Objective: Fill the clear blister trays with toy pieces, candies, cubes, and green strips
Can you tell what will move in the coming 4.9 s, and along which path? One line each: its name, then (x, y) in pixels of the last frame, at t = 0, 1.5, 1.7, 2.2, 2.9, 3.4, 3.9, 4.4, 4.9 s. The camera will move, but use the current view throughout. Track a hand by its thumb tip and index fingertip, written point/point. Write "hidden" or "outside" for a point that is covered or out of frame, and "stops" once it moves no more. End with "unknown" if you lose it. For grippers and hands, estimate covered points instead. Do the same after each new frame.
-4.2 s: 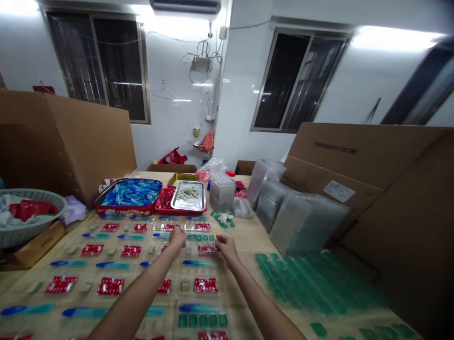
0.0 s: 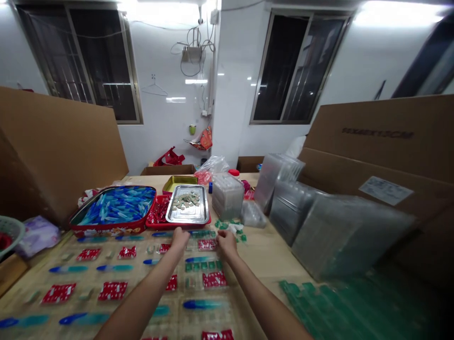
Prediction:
clear blister insert with green strip: hidden hidden hidden outside outside (143, 300) (160, 243) (168, 241) (160, 245)
left hand: (189, 234)/(188, 230) (207, 275)/(206, 255) (230, 333)/(223, 298) outside unknown
right hand: (218, 236)/(215, 234) outside outside outside outside (150, 320)/(159, 310) (174, 238)/(177, 236) (176, 244)/(172, 242) outside/(269, 321)

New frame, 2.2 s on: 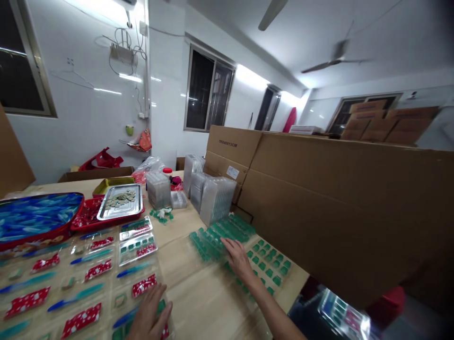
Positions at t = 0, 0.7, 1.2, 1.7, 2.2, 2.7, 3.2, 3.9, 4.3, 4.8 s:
clear blister insert with green strip: (226, 247) (136, 302) (79, 277) (94, 240) (103, 236) (93, 242) stops
clear blister insert with green strip: hidden hidden hidden hidden hidden hidden (224, 240) (175, 277) (115, 292) (66, 296)
left hand: (167, 308)/(165, 289) (112, 329)/(130, 303) (45, 283)/(36, 285) unknown
right hand: (233, 251)/(219, 239) (147, 290)/(154, 259) (85, 281)/(94, 278) (108, 232)/(112, 229) (111, 236)/(107, 236) (181, 267)/(173, 249) (226, 252)/(213, 242) (186, 305)/(167, 306) (127, 326)/(140, 284) (73, 302)/(86, 293)

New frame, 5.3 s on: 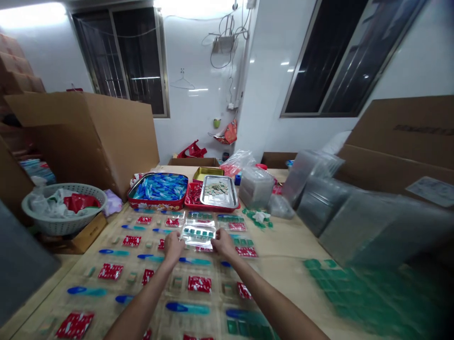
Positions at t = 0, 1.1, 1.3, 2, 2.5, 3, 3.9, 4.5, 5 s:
clear blister insert with green strip: hidden (355, 304) (356, 303) (288, 299) (198, 293) (193, 274) stops
clear blister insert with green strip: hidden hidden hidden hidden hidden hidden (347, 297) (357, 297) outside
left hand: (181, 241)/(183, 237) (251, 302)/(245, 275) (261, 322)/(255, 290) outside/(351, 330) (191, 301)/(183, 280) (173, 276)/(172, 268) (201, 301)/(206, 282) outside/(249, 316) outside
right hand: (215, 241)/(215, 235) outside/(364, 306) (387, 339)/(365, 308) outside/(329, 337) (229, 328)/(227, 302) (213, 283)/(215, 276) outside/(335, 302) (374, 326)/(352, 299) outside

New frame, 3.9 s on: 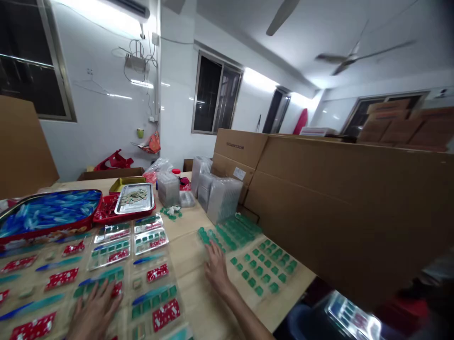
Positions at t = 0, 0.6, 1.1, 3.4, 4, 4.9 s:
clear blister insert with green strip: (207, 240) (203, 235) (140, 297) outside stops
clear blister insert with green strip: hidden hidden hidden (206, 246) outside outside
left hand: (109, 307)/(117, 287) (150, 299)/(148, 286) (132, 322)/(133, 313) (135, 336)/(138, 319) (118, 332)/(115, 317) outside
right hand: (207, 265)/(203, 246) (207, 246)/(203, 238) (164, 296)/(160, 280) (223, 255)/(212, 244) outside/(133, 325) outside

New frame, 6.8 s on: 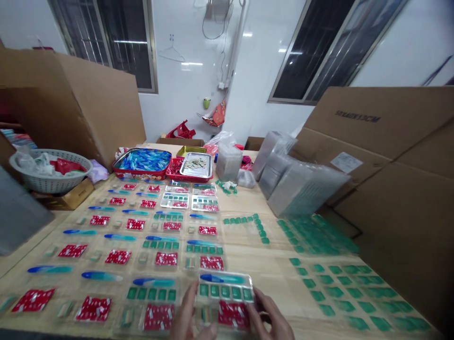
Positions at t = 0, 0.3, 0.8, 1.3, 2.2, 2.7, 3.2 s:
clear blister insert with green strip: (239, 222) (239, 222) (241, 221) (234, 213) (205, 221) (208, 222) (212, 226)
filled clear blister tray: (225, 300) (206, 256) stops
left hand: (209, 324)/(199, 280) (200, 260)/(189, 243) (195, 266)/(189, 247) (224, 244)/(218, 238) (190, 222)/(188, 220) (194, 227)/(195, 224) (204, 228)/(202, 221)

